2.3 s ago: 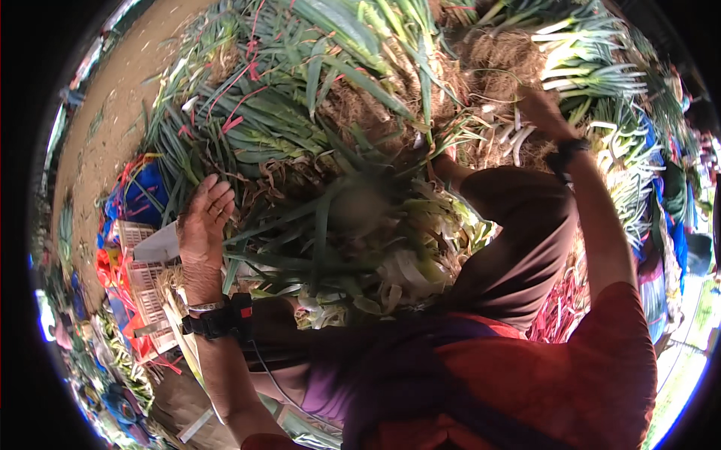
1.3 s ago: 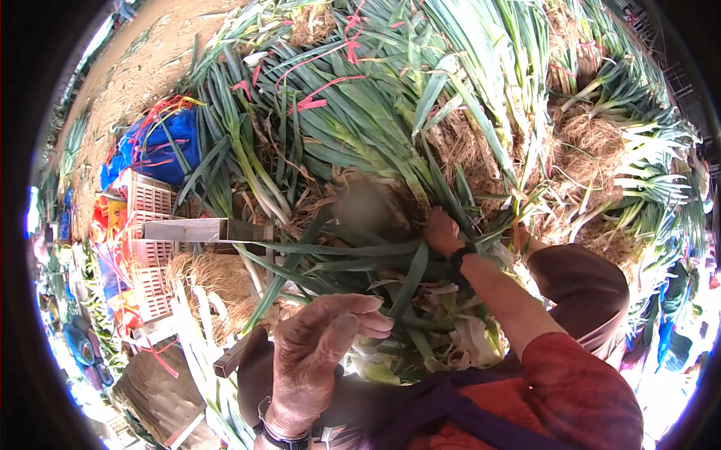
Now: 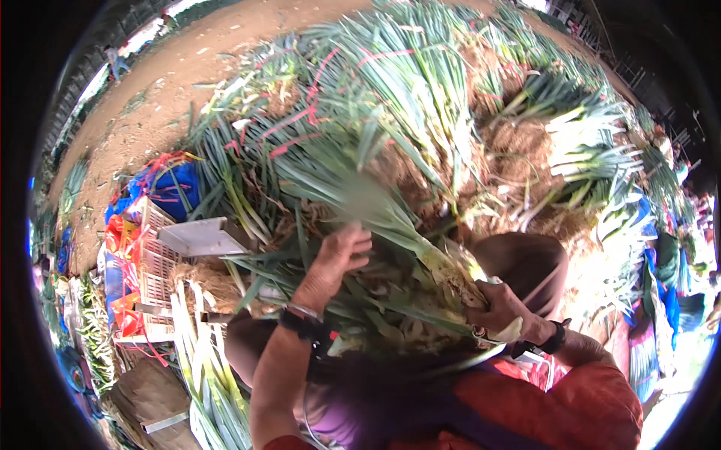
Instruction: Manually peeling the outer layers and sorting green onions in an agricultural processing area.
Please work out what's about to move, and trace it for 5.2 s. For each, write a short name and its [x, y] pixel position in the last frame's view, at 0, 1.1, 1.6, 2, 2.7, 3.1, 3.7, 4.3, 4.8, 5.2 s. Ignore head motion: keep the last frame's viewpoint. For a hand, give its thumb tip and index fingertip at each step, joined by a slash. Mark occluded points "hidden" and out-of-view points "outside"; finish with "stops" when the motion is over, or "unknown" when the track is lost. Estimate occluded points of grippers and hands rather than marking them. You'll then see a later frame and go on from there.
green onion with slender curved white stalk: [397, 228] [255, 217] [262, 217] [290, 179] [282, 174] [296, 157] [318, 151] [242, 212] [219, 233] [194, 230]
left hand: [355, 224]/[364, 228] [231, 209]/[237, 197] [225, 194]/[239, 193] [302, 211]/[286, 193] [296, 208]/[280, 202] [327, 223]/[323, 219] [377, 367]/[394, 362] [214, 194]/[242, 179] [182, 212]/[204, 196] [155, 223]/[172, 204]
right hand: [466, 314]/[467, 302] [382, 256]/[380, 251] [368, 293]/[359, 276] [345, 284]/[348, 277] [348, 265]/[353, 246] [359, 257]/[364, 236] [376, 235]/[375, 221] [330, 278]/[318, 261] [390, 331]/[377, 323] [470, 302]/[458, 286]

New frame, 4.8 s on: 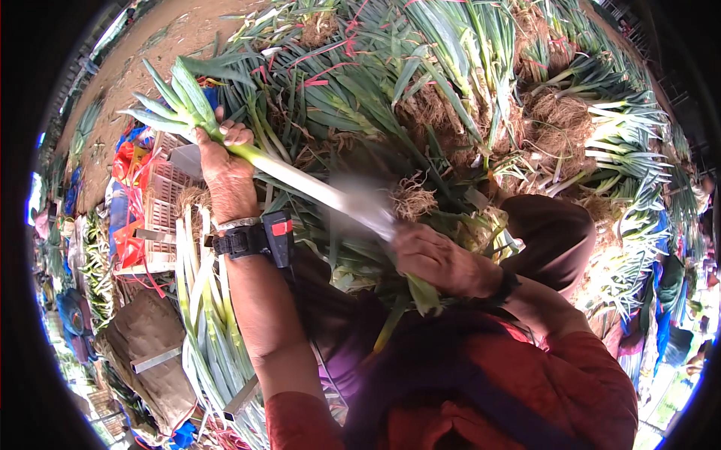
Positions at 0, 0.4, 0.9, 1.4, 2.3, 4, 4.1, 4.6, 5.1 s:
green onion with slender curved white stalk: [234, 146] [206, 149] [273, 134] [338, 122] [349, 115] [274, 133] [234, 137] [229, 144] [251, 147]
left hand: [194, 129]/[222, 111] [163, 142]/[184, 122] [227, 120]/[259, 97] [311, 111]/[323, 111] [346, 124]/[363, 113] [223, 95]/[265, 84] [203, 101]/[235, 91] [191, 112]/[222, 101] [204, 118]/[224, 117]
right hand: [414, 276]/[404, 264] [493, 260]/[484, 240] [343, 225]/[342, 206] [382, 215]/[386, 208] [401, 263]/[397, 265] [437, 211]/[431, 228] [439, 269]/[439, 262] [378, 251]/[363, 232] [371, 230]/[378, 218]

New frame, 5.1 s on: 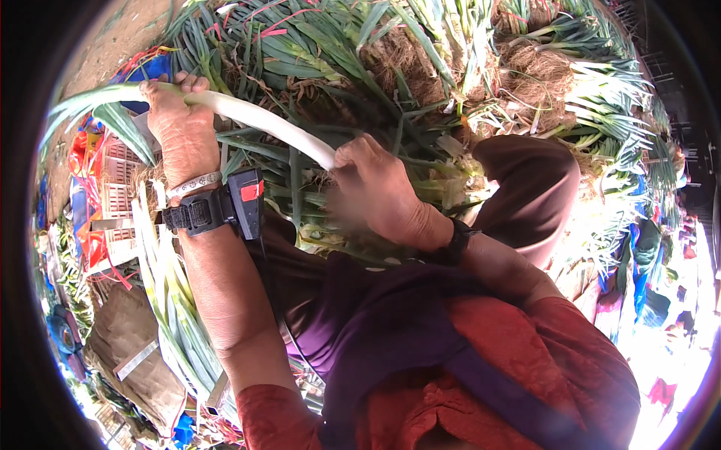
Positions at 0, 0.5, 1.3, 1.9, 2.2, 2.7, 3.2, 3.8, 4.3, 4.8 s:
green onion with slender curved white stalk: [194, 98] [197, 87] [240, 78] [162, 134] [155, 129] [198, 105] [203, 31] [189, 94] [208, 89] [222, 100]
left hand: [146, 78]/[168, 73] [158, 78]/[181, 74] [195, 19]/[248, 18] [104, 103]/[139, 62] [156, 97]/[164, 93] [168, 79]/[192, 75] [317, 78]/[329, 79] [145, 64]/[184, 39] [158, 58]/[205, 36] [175, 61]/[212, 46]
right hand: [336, 179]/[344, 164] [369, 161]/[361, 131] [351, 188]/[354, 168] [322, 212]/[327, 198] [300, 194]/[315, 182] [327, 200]/[340, 186] [388, 127]/[370, 97] [334, 161]/[332, 145] [301, 163]/[290, 138] [312, 153]/[299, 132]

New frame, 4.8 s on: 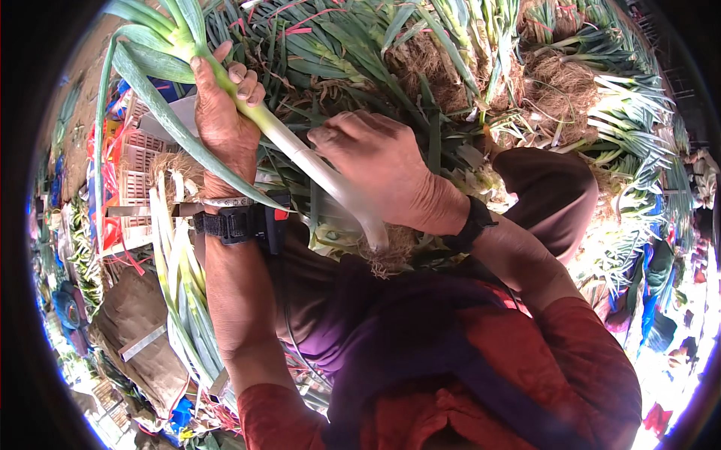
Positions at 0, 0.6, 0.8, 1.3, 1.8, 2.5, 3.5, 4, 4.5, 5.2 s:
green onion with slender curved white stalk: [242, 101] [243, 110] [234, 114] [250, 100] [227, 109] [207, 121] [218, 129] [237, 124] [249, 123] [248, 122]
left hand: [194, 61]/[233, 47] [191, 65]/[222, 56] [177, 70]/[204, 60] [173, 58]/[220, 31] [157, 81]/[220, 30] [121, 103]/[171, 55] [146, 92]/[184, 77] [186, 75]/[210, 55] [202, 55]/[211, 37] [202, 55]/[211, 43]
right hand: [330, 160]/[319, 139] [400, 122]/[387, 128] [417, 211]/[411, 203] [346, 188]/[342, 179] [341, 192]/[337, 203] [345, 217]/[348, 193] [358, 212]/[358, 184] [347, 225]/[344, 217] [336, 214]/[337, 198] [339, 204]/[345, 187]

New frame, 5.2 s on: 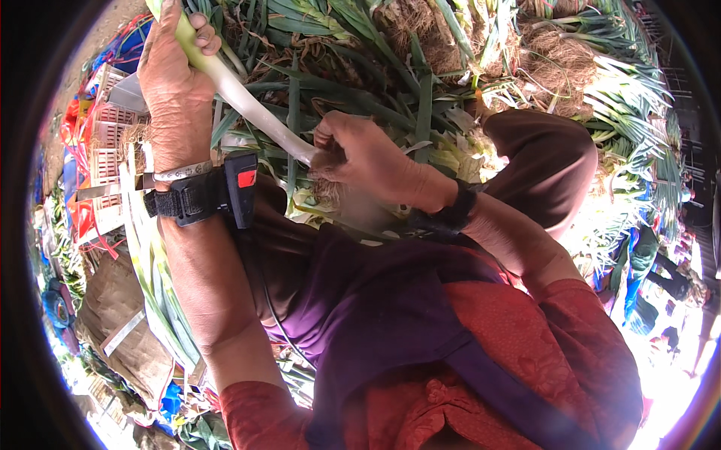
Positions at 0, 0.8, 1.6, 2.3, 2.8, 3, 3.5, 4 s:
green onion with slender curved white stalk: [207, 64] [198, 68] [156, 74] [235, 7] [229, 16] [143, 13] [168, 36] [168, 36]
left hand: [168, 6]/outside [163, 21]/[170, 29] [130, 50]/[136, 45] [211, 10]/[240, 5] [198, 6]/outside [143, 54]/[153, 40] [161, 30]/[199, 35] [289, 30]/[313, 29]
right hand: [317, 164]/[325, 145] [331, 166]/[327, 156] [352, 193]/[352, 178] [340, 165]/[339, 153] [355, 180]/[352, 155] [262, 64]/[267, 64] [352, 57]/[353, 45] [373, 83]/[382, 65]

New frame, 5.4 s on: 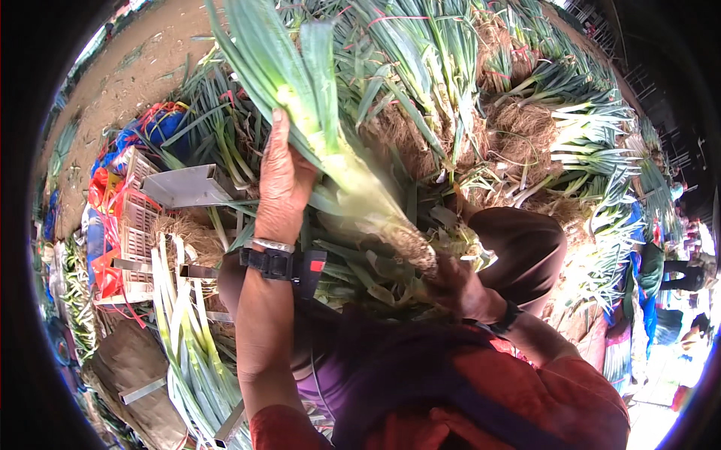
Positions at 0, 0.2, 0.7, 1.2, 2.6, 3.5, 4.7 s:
thick green onion with broad leaves: [336, 160] [295, 159] [291, 132] [333, 89] [335, 31] [285, 41] [361, 52]
left hand: [279, 113]/[301, 105] [251, 116]/[266, 101] [246, 125]/[271, 120] [368, 206]/[362, 202] [365, 213]/[364, 198] [287, 98]/[285, 81] [322, 86]/[330, 91]
right hand: [427, 284]/[428, 257] [389, 273]/[385, 239] [357, 263]/[355, 242] [387, 234]/[386, 217] [382, 232]/[394, 211] [372, 250]/[385, 226] [379, 245]/[394, 224]

